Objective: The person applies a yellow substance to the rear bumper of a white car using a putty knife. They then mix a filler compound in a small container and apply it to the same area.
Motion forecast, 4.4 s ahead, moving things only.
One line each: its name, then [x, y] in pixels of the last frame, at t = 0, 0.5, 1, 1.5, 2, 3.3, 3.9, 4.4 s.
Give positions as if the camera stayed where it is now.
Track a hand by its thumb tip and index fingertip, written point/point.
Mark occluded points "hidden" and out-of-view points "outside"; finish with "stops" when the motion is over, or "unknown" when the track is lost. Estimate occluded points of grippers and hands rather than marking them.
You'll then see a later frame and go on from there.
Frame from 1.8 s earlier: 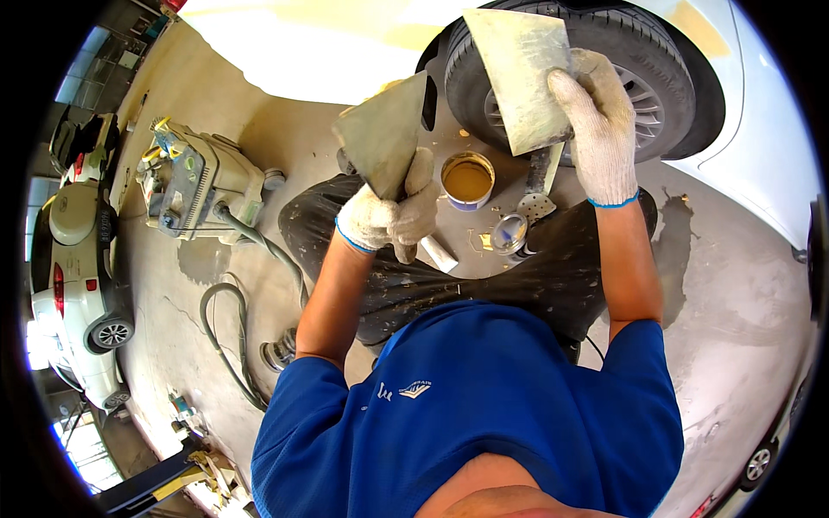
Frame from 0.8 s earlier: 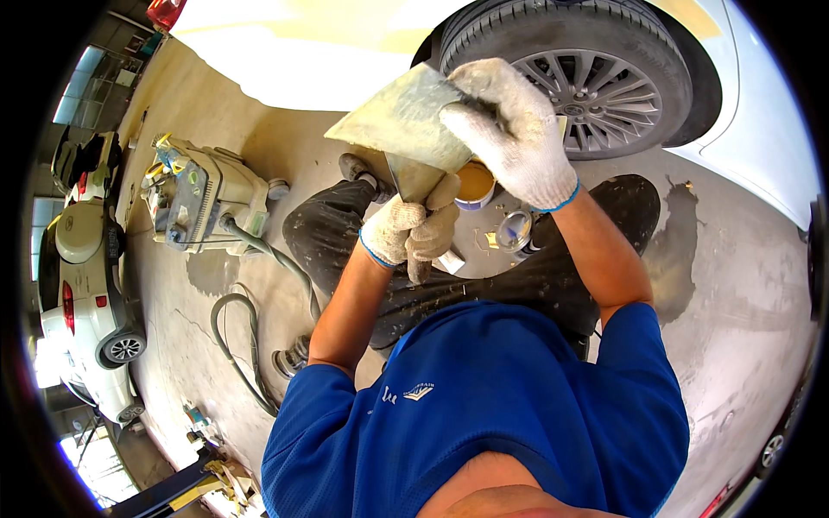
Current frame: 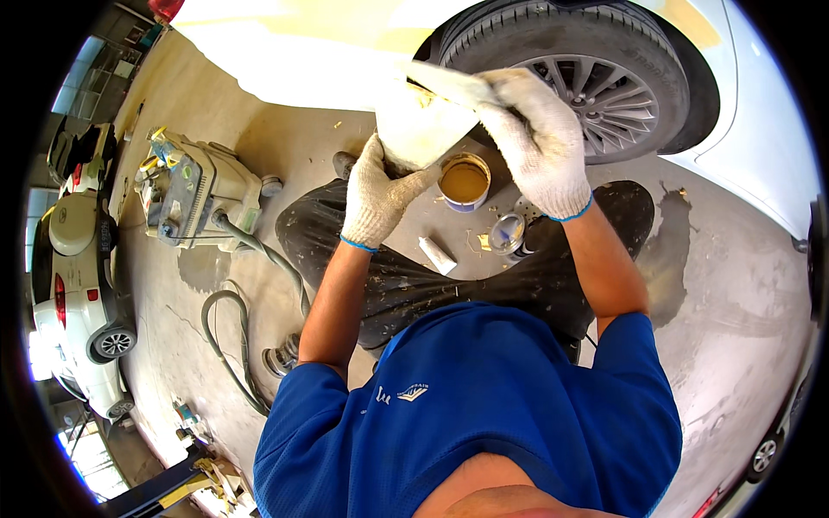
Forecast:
triangular putty knife with handle: [417, 127] [400, 113] [407, 132] [437, 152] hidden hidden [346, 134] [344, 137]
wide flat metal scraper: [449, 85] [470, 89] [465, 117] [394, 145] [357, 166] [359, 160] [350, 162] [351, 162]
round metal can lid: [508, 233] [508, 233] [508, 233] [508, 233] [516, 242] [465, 175] [466, 176] [469, 183]
left hand: [437, 168]/[412, 139] [421, 148]/[400, 138] [429, 179]/[414, 138] [420, 199]/[417, 157] [341, 168]/[325, 160] [348, 167]/[328, 158] [343, 158]/[329, 151] [343, 159]/[332, 152]
right hand: [486, 105]/[483, 88] [500, 93]/[497, 74] [472, 104]/[459, 89] [437, 143]/[429, 144] [524, 219]/[533, 217] [466, 205]/[473, 201] [456, 196]/[469, 200] [471, 187]/[482, 191]

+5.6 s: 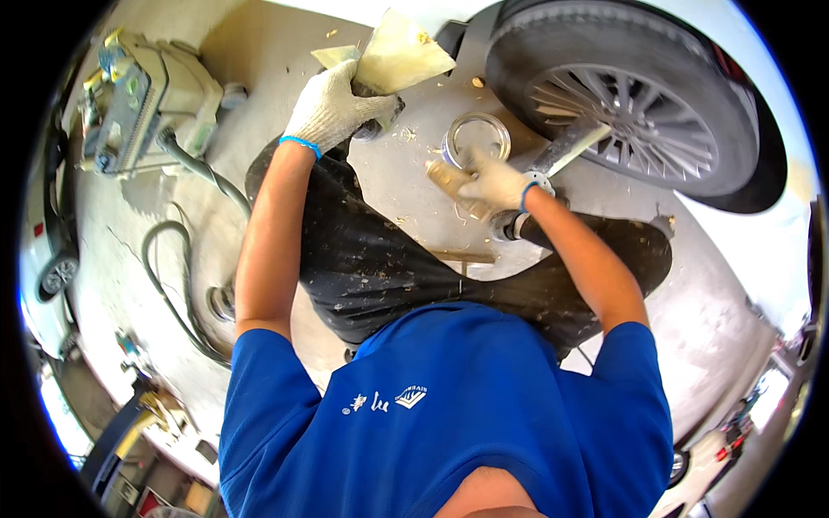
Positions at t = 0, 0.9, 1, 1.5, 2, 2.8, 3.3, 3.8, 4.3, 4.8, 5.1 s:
triangular putty knife with handle: [396, 61] [456, 111] [467, 112] [479, 135] [480, 141] [481, 148] [484, 149] [480, 144] [465, 129] [473, 134] [474, 134]
wide flat metal scraper: [346, 65] [407, 122] [416, 119] [431, 132] [434, 139] [440, 142] [443, 140] [434, 131] [415, 129] [424, 133] [424, 131]
hardener squeeze tube: [456, 188] [510, 219] [515, 223] [535, 230] [540, 237] [546, 247] [553, 251] [556, 256] [543, 245] [523, 228] [526, 230]
left hand: [392, 100]/[370, 81] [469, 159]/[450, 147] [475, 159]/[449, 150] [479, 176]/[460, 160] [481, 184]/[461, 168] [483, 196]/[463, 178] [484, 192]/[467, 169] [467, 181]/[451, 160] stops
right hand: [467, 186]/[463, 161] [493, 188]/[484, 181] [494, 184]/[484, 179] [509, 187]/[504, 176] [509, 188]/[498, 178] [517, 186]/[514, 167] [520, 184]/[516, 167] [513, 185]/[501, 185] [512, 176]/[506, 166] [498, 164]/[494, 157] [501, 161]/[491, 161]

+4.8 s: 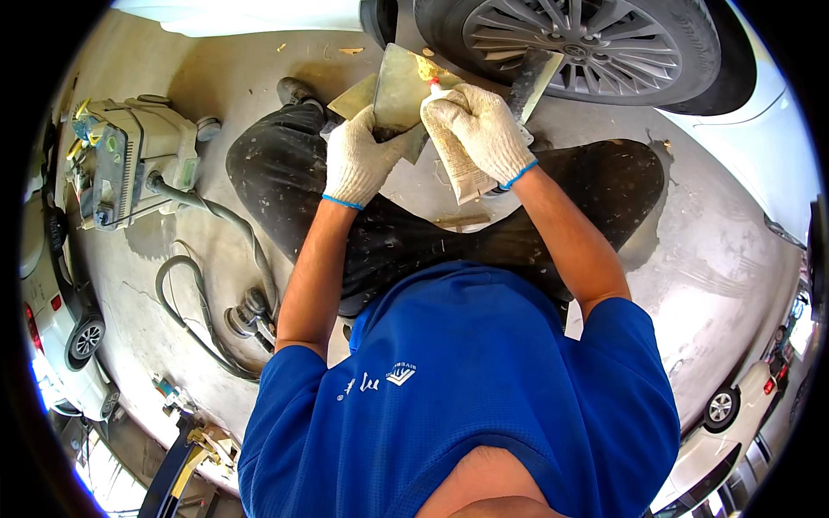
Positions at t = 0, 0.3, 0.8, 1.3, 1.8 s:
triangular putty knife with handle: [405, 88] [407, 89] [399, 85] [371, 79] [345, 74]
wide flat metal scraper: [359, 101] [359, 100] [351, 103] [328, 105] [376, 110]
hardener squeeze tube: [457, 153] [459, 153] [470, 153] [454, 116] [434, 102]
left hand: [412, 134]/[397, 120] [412, 130]/[394, 120] [404, 131]/[389, 122] [389, 118]/[375, 113] [372, 109]/[360, 104]
right hand: [433, 108]/[433, 104] [435, 103]/[431, 108] [451, 102]/[441, 106] [467, 88]/[464, 106] [384, 186]/[384, 185]

